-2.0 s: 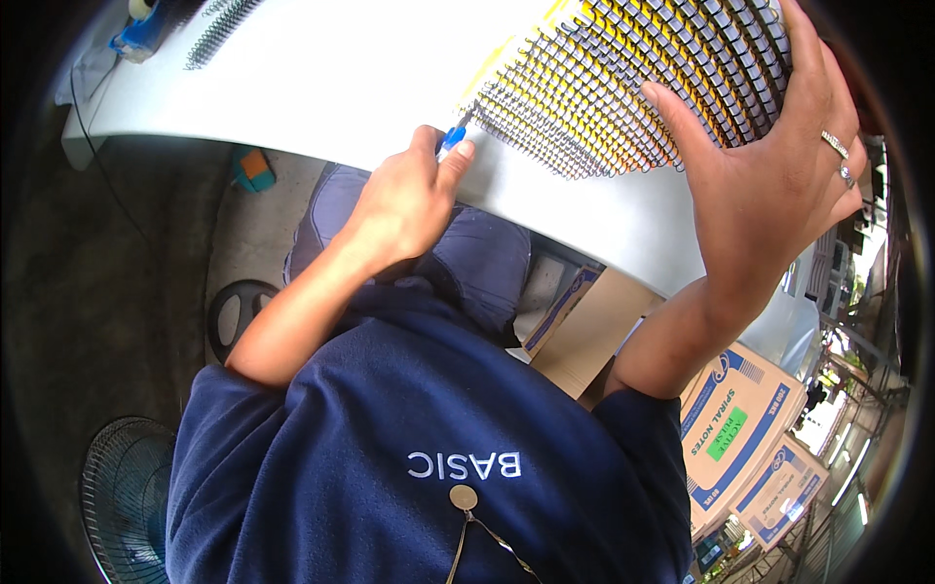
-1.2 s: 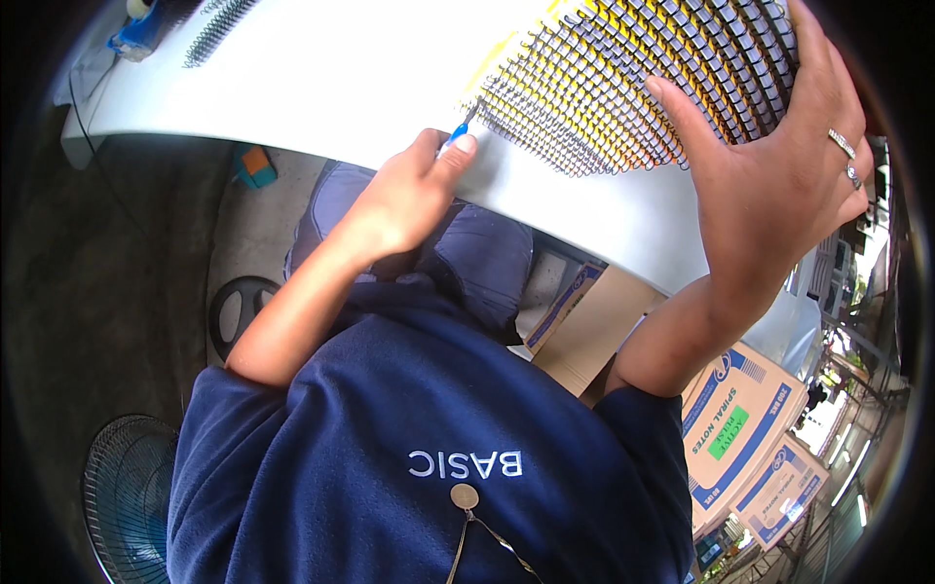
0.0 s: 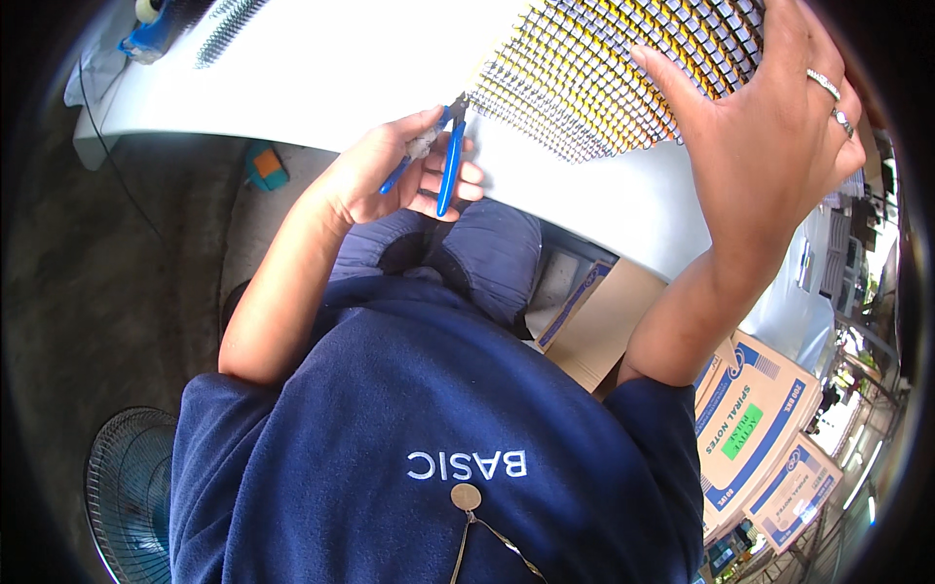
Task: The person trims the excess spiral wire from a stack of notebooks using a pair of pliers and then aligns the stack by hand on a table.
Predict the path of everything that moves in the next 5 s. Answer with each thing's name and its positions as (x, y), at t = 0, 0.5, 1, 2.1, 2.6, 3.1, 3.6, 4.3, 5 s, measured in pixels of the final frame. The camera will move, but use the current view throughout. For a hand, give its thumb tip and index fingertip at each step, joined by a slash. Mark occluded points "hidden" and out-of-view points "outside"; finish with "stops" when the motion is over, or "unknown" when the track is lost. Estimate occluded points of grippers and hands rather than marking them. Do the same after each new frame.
blue-handled cutting pliers: (441, 143) (436, 149) (432, 143) (319, 34) stops
stack of yellow spiral notebooks: (611, 73) (602, 79) (598, 79) (584, 10) (567, 3) (755, 2) outside outside outside
left hand: (437, 104)/(474, 153) (443, 114)/(448, 151) (427, 101)/(460, 152) (457, 95)/(440, 76) outside/(496, 16) unknown

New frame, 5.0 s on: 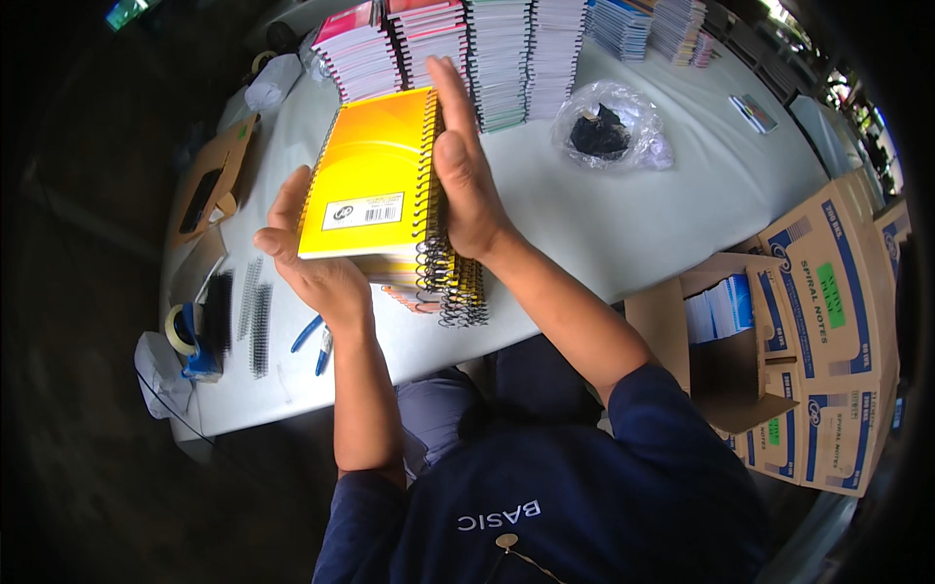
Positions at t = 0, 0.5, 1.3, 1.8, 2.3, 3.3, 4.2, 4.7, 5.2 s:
stack of yellow spiral notebooks: (386, 201) (384, 199) (392, 196) (392, 194) (445, 194) (413, 219) (433, 207) (452, 201) (465, 190)
left hand: (254, 247)/(297, 173) (370, 278)/(273, 241) (364, 295)/(336, 245) (393, 331)/(391, 312) (372, 277)/(422, 261) (286, 217)/(330, 199) (289, 268)/(312, 232) (341, 284)/(381, 277) (347, 289)/(384, 277)
right hand: (450, 142)/(445, 65) (437, 81)/(385, 115) (473, 146)/(416, 167) (436, 182)/(417, 167) (496, 211)/(465, 222) (560, 205)/(532, 91) (518, 275)/(534, 140) (500, 285)/(509, 195) (484, 320)/(482, 258)

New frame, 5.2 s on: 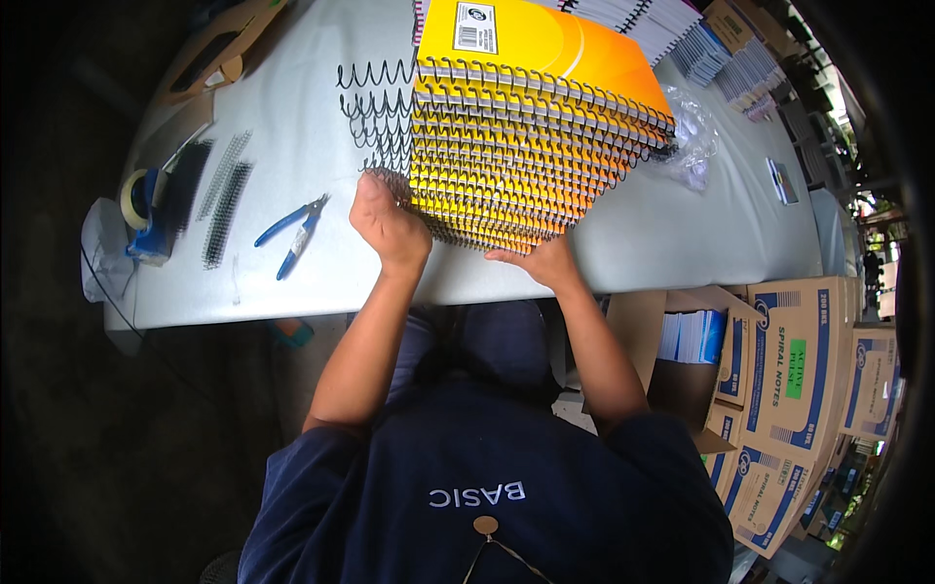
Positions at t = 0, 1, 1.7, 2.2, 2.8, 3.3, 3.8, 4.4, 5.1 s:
blue-handled cutting pliers: (298, 229) (298, 229) (298, 229) (298, 229) (298, 229) (298, 229) (298, 229) (296, 221) (421, 287)
stack of yellow spiral notebooks: (523, 124) (523, 120) (524, 118) (521, 125) (518, 123) (519, 121) (521, 119) (516, 142) (516, 142)
left hand: (358, 181)/(401, 183) (362, 185)/(407, 174) (365, 180)/(405, 188) (368, 142)/(389, 149) (318, 190)/(354, 160) (365, 199)/(397, 176) (365, 192)/(398, 166) (330, 237)/(289, 208) (404, 259)/(446, 268)
right hand: (486, 265)/(503, 200) (496, 254)/(528, 179) (536, 245)/(554, 163) (524, 234)/(573, 132) (518, 274)/(574, 149) (495, 266)/(501, 205) (493, 264)/(505, 200) (646, 259)/(717, 187) (374, 222)/(370, 210)

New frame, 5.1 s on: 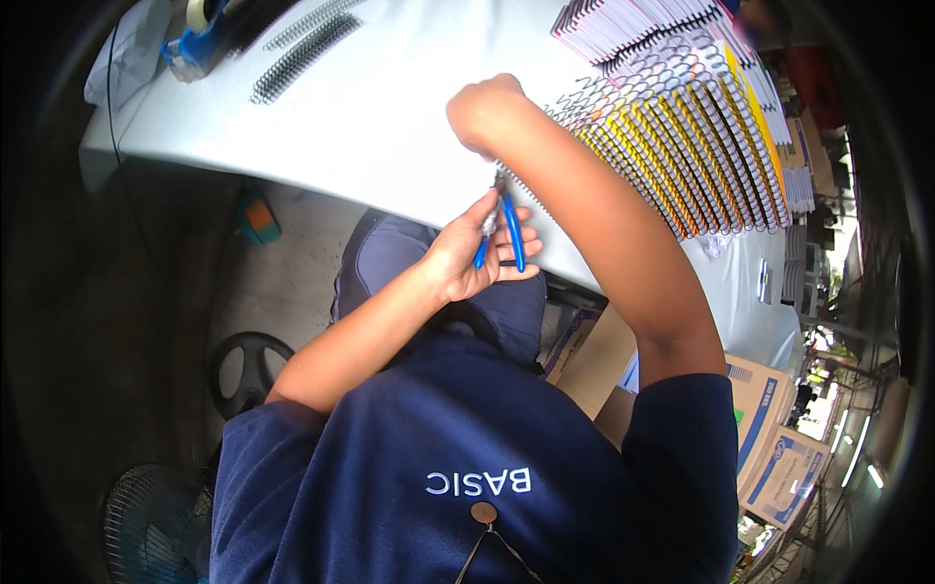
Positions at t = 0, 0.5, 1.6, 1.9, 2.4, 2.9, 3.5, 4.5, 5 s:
blue-handled cutting pliers: (500, 222) (505, 218) (508, 220) (508, 227) (516, 219) (513, 214) (524, 217) (531, 224) (537, 213)
left hand: (485, 189)/(524, 216) (494, 189)/(529, 221) (503, 179)/(526, 218) (503, 189)/(529, 227) (508, 182)/(536, 220) (506, 177)/(534, 215) (509, 180)/(531, 219) (520, 182)/(550, 219) (525, 174)/(555, 215)
right hand: (479, 140)/(476, 127) (509, 155)/(502, 148) (511, 150)/(499, 151) (515, 155)/(499, 156) (526, 149)/(514, 148) (520, 149)/(507, 146) (523, 138)/(511, 139) (534, 131)/(519, 136) (547, 136)/(529, 134)

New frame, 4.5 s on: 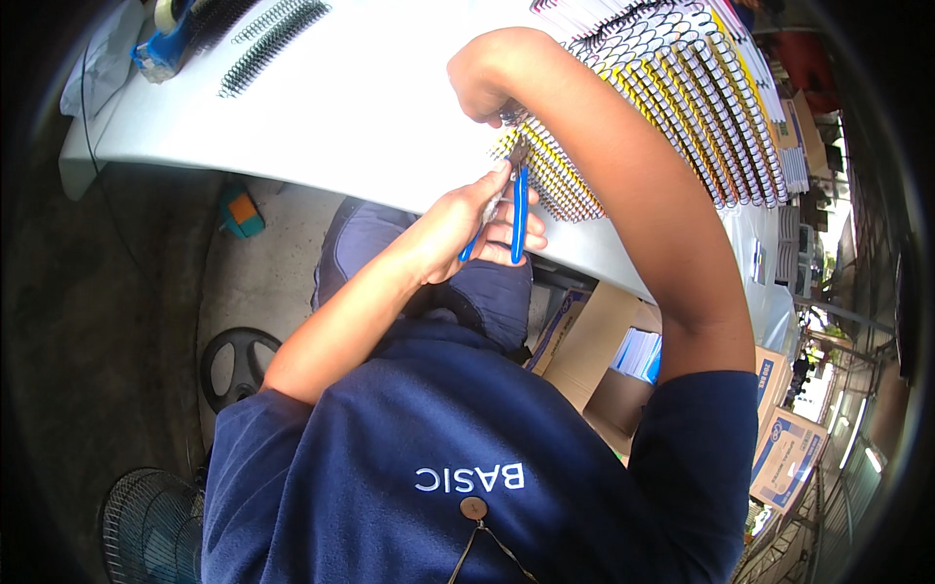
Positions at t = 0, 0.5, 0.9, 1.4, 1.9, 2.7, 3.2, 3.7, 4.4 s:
blue-handled cutting pliers: (508, 204) (514, 192) (518, 185) (530, 178) (540, 173) (547, 179) (555, 174) (580, 166) (605, 162)
left hand: (497, 160)/(530, 199) (501, 152)/(535, 194) (502, 145)/(533, 191) (511, 140)/(546, 183) (510, 132)/(549, 178) (528, 138)/(561, 185) (531, 128)/(565, 180) (542, 115)/(580, 169) (567, 114)/(606, 171)
right hand: (511, 108)/(495, 113) (524, 112)/(506, 111) (525, 112)/(506, 110) (527, 105)/(514, 93) (515, 92)/(505, 80) (523, 85)/(514, 74) (529, 74)/(518, 65) (521, 68)/(512, 59) (531, 56)/(521, 49)

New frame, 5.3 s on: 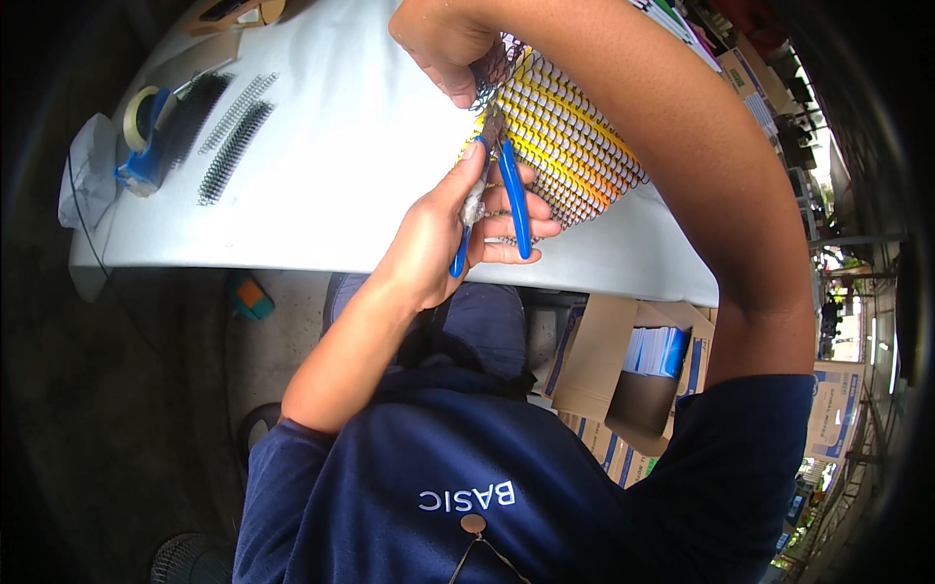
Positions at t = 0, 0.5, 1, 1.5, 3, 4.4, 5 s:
blue-handled cutting pliers: (495, 182) (489, 192) (426, 149) (324, 144) (315, 163) stops
bunch of black spiral wire offcuts: (494, 66) (476, 74) (473, 81) (476, 78) (456, 73) (453, 320) (444, 325)
left hand: (463, 146)/(528, 179) (459, 155)/(521, 190) (409, 128)/(454, 140) (344, 151)/(309, 138) (409, 27)/(458, 44) (435, 179)/(428, 166) (462, 327)/(464, 310)
right hand: (432, 106)/(429, 99) (448, 83)/(446, 77) (450, 67)/(449, 71) (465, 71)/(454, 69) (438, 47)/(432, 38) (447, 305)/(459, 309) (434, 297)/(420, 307)

